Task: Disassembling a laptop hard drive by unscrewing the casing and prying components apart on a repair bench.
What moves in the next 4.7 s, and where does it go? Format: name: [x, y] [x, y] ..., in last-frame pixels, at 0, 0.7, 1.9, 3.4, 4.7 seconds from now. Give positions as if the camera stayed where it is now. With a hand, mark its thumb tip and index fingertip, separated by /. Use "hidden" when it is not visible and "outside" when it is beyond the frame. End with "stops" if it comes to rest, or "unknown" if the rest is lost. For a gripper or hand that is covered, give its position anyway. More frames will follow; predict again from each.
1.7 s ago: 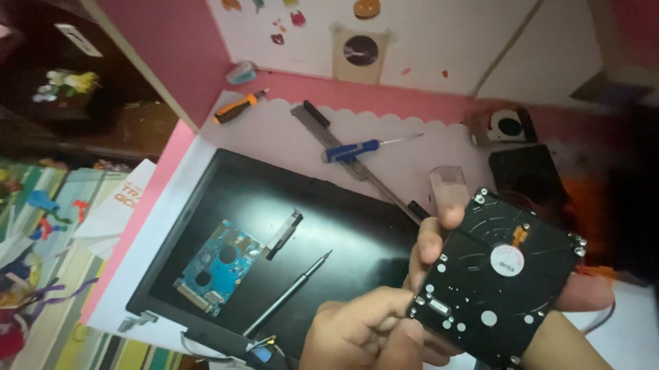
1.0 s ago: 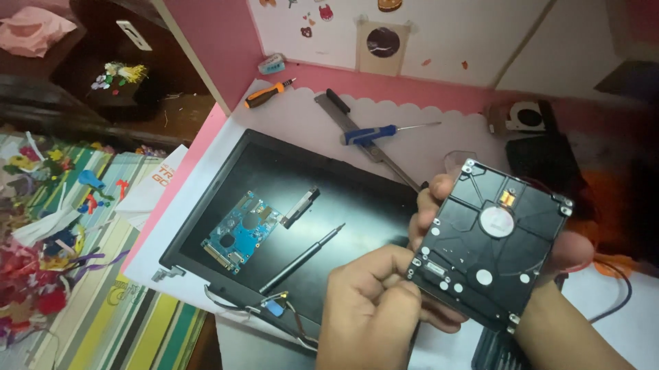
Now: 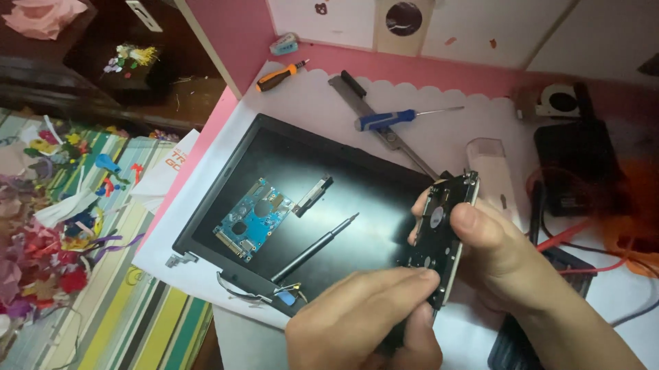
laptop hard drive: [443, 238] [497, 200] [526, 190] [464, 219] [467, 208]
orange-handled screwdriver: [279, 77] [279, 77] [295, 55] [409, 245] [408, 252]
left hand: [428, 296]/[437, 278] [308, 244]/[303, 222] [276, 71]/[284, 70] [407, 262]/[410, 269] [423, 272]/[400, 266]
right hand: [458, 211]/[416, 210] [532, 165]/[455, 171] [530, 131]/[470, 166] [472, 177]/[456, 200] [476, 188]/[481, 183]

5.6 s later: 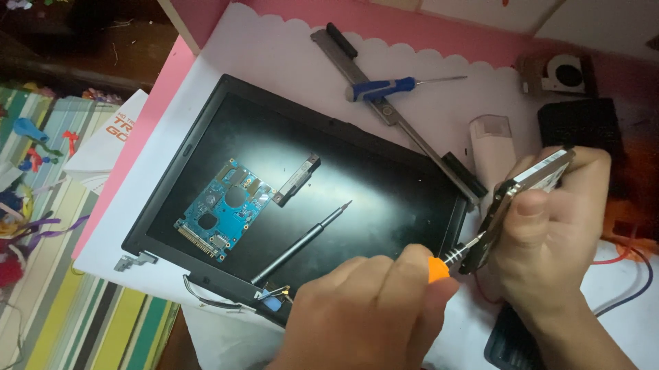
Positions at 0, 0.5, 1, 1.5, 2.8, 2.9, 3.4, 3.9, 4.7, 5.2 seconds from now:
laptop hard drive: [512, 202] [489, 204] [491, 196] [498, 195] [504, 211] [501, 211] [506, 215] [504, 217] [494, 217] [500, 220]
orange-handled screwdriver: [438, 269] [419, 267] [417, 265] [423, 262] [421, 277] [406, 276] [407, 277] [401, 285] [420, 274] [426, 282]
left hand: [447, 282]/[413, 250] [421, 284]/[405, 253] [418, 280]/[396, 250] [425, 273]/[400, 240] [427, 298]/[400, 271] [410, 291]/[400, 291] [411, 288]/[394, 288] [403, 300]/[388, 270] [426, 288]/[404, 259] [439, 292]/[401, 262]
right hand: [527, 194]/[541, 177] [493, 206]/[517, 176] [486, 207]/[520, 171] [497, 206]/[530, 171] [491, 234]/[522, 196] [486, 235]/[521, 198] [492, 218]/[511, 213] [533, 205]/[532, 208] [495, 229]/[506, 197] [496, 250]/[524, 206]

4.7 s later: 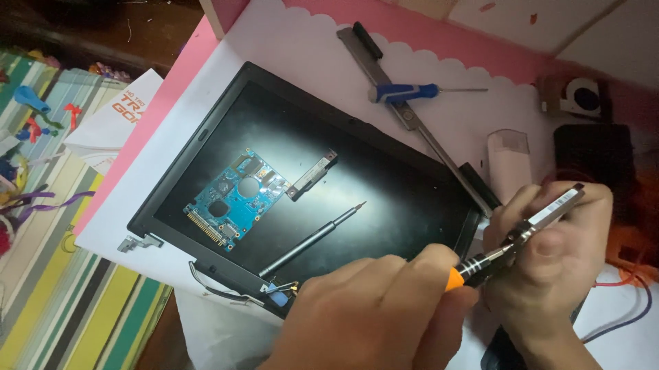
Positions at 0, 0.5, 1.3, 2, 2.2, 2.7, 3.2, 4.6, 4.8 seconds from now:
laptop hard drive: [533, 228] [539, 232] [543, 222] [530, 224] [522, 238] [479, 278] [472, 303] [596, 235] [577, 238]
orange-handled screwdriver: [454, 280] [458, 287] [465, 266] [424, 279] [394, 276] [413, 307] [400, 306] [465, 292] [428, 294]
left hand: [462, 293]/[435, 263] [472, 299]/[432, 266] [473, 282]/[433, 249] [443, 288]/[427, 288] [413, 287]/[396, 287] [409, 300]/[371, 337] [384, 316]/[332, 332] [509, 298]/[475, 257] [460, 310]/[421, 276]
right hand: [542, 240]/[541, 210] [543, 261]/[559, 220] [540, 239]/[572, 213] [448, 300]/[528, 197] [438, 261]/[526, 202] [418, 287]/[495, 248] [413, 308]/[485, 276] outside/[527, 190] outside/[511, 200]

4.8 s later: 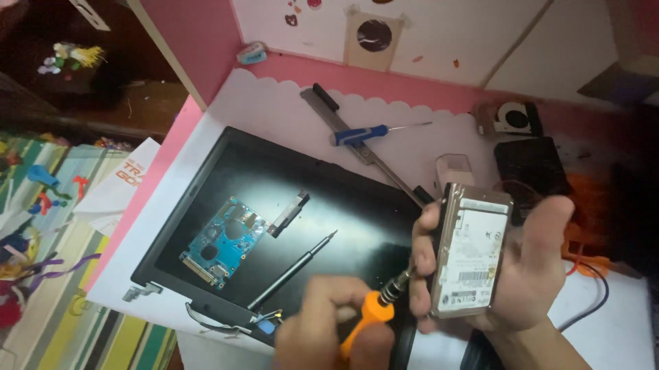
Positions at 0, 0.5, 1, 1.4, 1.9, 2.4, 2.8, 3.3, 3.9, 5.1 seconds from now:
laptop hard drive: [472, 251] [455, 277] [462, 286] [453, 288] [448, 289] [437, 289] [431, 291] [433, 292] [430, 294] [456, 313]
orange-handled screwdriver: [375, 310] [379, 295] [370, 295] [362, 299] [354, 298] [350, 299] [353, 303] [346, 307] [345, 313] [370, 352]
left hand: [392, 319]/[375, 297] [385, 297]/[386, 287] [372, 294]/[379, 301] [364, 297]/[368, 306] [358, 297]/[359, 307] [355, 309]/[324, 316] [361, 312]/[325, 312] [348, 314]/[325, 326] [350, 316]/[331, 344] [360, 364]/[339, 362]
right hand: [561, 208]/[422, 227] [494, 221]/[433, 260] [477, 232]/[446, 269] [471, 234]/[433, 266] [468, 238]/[423, 268] [443, 257]/[420, 281] [421, 268]/[418, 292] [414, 272]/[404, 291] [405, 282]/[403, 302] [414, 331]/[396, 324]

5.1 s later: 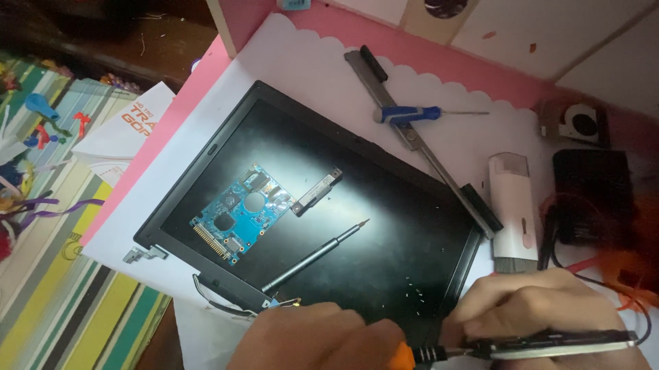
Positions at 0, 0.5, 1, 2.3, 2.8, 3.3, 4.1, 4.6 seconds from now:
laptop hard drive: [551, 345] [549, 362] outside outside [570, 363] [575, 343] [567, 326] [535, 319]
orange-handled screwdriver: [403, 357] [395, 363] outside outside [415, 364] [423, 339] [445, 360] [446, 364]
left hand: [391, 368]/[365, 361] outside [371, 360]/[335, 335] outside outside [435, 360]/[422, 360] outside/[437, 355] outside
right hand: [490, 356]/[459, 340] [513, 352]/[467, 357] outside/[456, 364] outside [517, 345]/outside [521, 344]/[456, 331] [634, 277]/[539, 320] [564, 267]/[527, 303]

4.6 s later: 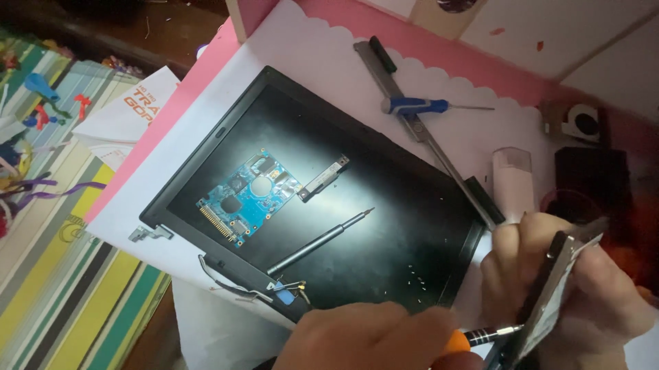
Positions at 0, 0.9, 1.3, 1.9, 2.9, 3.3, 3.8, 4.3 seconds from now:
laptop hard drive: [546, 298] [516, 274] [525, 269] [529, 275] [534, 280] [551, 290] [553, 294] [537, 281]
orange-handled screwdriver: [457, 342] [438, 322] [430, 311] [426, 309] [416, 304] [420, 333] [427, 342] [436, 317]
left hand: [469, 350]/[423, 358] [448, 340]/[411, 317] [435, 322]/[409, 346] [431, 313]/[397, 345] [429, 308]/[387, 334] [426, 347]/[400, 354] [438, 354]/[400, 348] [445, 331]/[402, 319]
right hand: [578, 248]/[537, 284] [525, 255]/[515, 281] [522, 256]/[516, 280] [525, 263]/[518, 280] [534, 295]/[498, 276] [543, 253]/[525, 272] [554, 267]/[536, 291] [532, 297]/[520, 278]

